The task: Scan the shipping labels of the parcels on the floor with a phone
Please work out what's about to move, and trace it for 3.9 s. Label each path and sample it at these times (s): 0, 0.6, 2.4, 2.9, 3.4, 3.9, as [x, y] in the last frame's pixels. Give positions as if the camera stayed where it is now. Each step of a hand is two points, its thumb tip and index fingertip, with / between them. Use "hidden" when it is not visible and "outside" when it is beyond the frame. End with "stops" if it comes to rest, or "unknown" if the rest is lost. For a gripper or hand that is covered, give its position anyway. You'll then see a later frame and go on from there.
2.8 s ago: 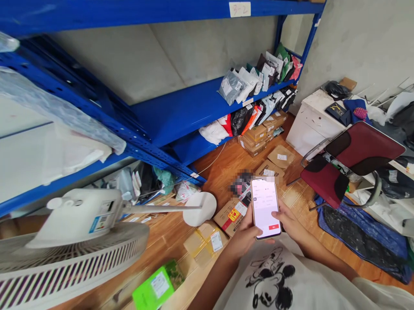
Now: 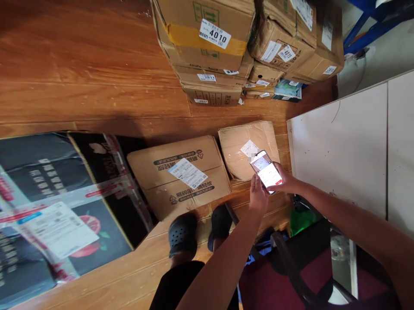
smartphone: [267, 171] [268, 172] [182, 221] [182, 216] stops
right hand: [266, 190]/[267, 163] [269, 193]/[268, 163] [182, 224]/[193, 205] [177, 226]/[189, 199] [170, 251]/[185, 200] [173, 250]/[187, 200]

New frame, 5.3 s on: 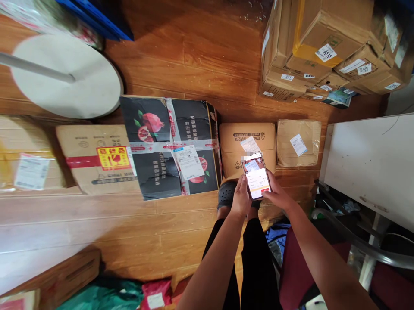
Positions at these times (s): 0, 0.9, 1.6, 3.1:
smartphone: [256, 177] [221, 214] [169, 191] [167, 199]
left hand: [247, 178]/[252, 174] [215, 224]/[215, 207] [146, 193]/[165, 187] [149, 202]/[169, 193]
right hand: [260, 194]/[259, 168] [217, 238]/[225, 199] [165, 211]/[179, 178] [138, 237]/[175, 185]

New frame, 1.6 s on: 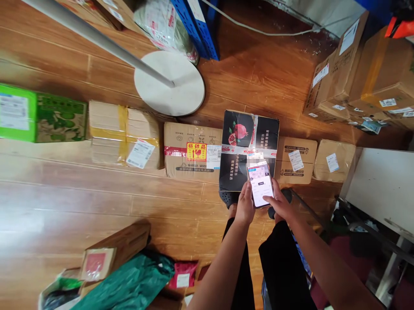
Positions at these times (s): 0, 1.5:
right hand: [262, 197]/[264, 175] [255, 211]/[264, 180]

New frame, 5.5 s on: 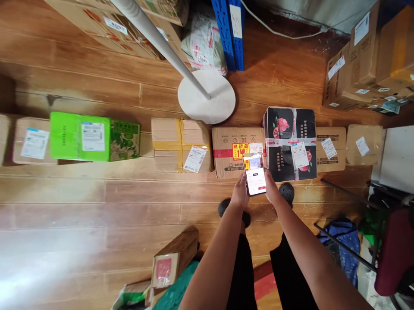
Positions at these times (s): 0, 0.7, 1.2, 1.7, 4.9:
smartphone: [255, 175] [257, 173] [257, 183] [245, 207] [138, 201]
left hand: [246, 173]/[251, 170] [248, 170]/[252, 170] [247, 181]/[254, 179] [241, 219]/[240, 202] unknown

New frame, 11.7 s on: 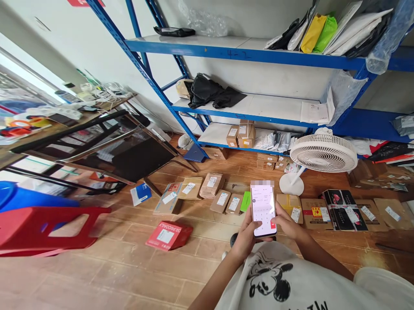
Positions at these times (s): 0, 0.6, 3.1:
smartphone: [263, 209] [264, 209] [249, 211]
left hand: [261, 222]/[253, 201] [258, 226]/[257, 200] [245, 209]/[249, 210]
right hand: [271, 222]/[261, 204] [270, 214]/[261, 204] [253, 208]/[250, 210]

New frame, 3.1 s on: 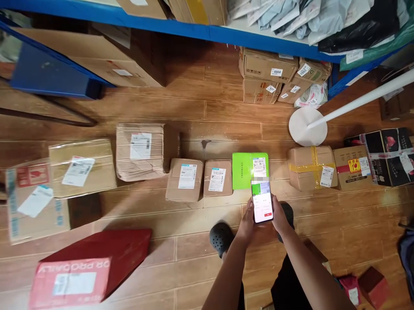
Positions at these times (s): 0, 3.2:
smartphone: [262, 201] [217, 249]
left hand: [253, 202]/[258, 196] [196, 255]/[216, 235]
right hand: [272, 196]/[262, 196] [213, 276]/[217, 234]

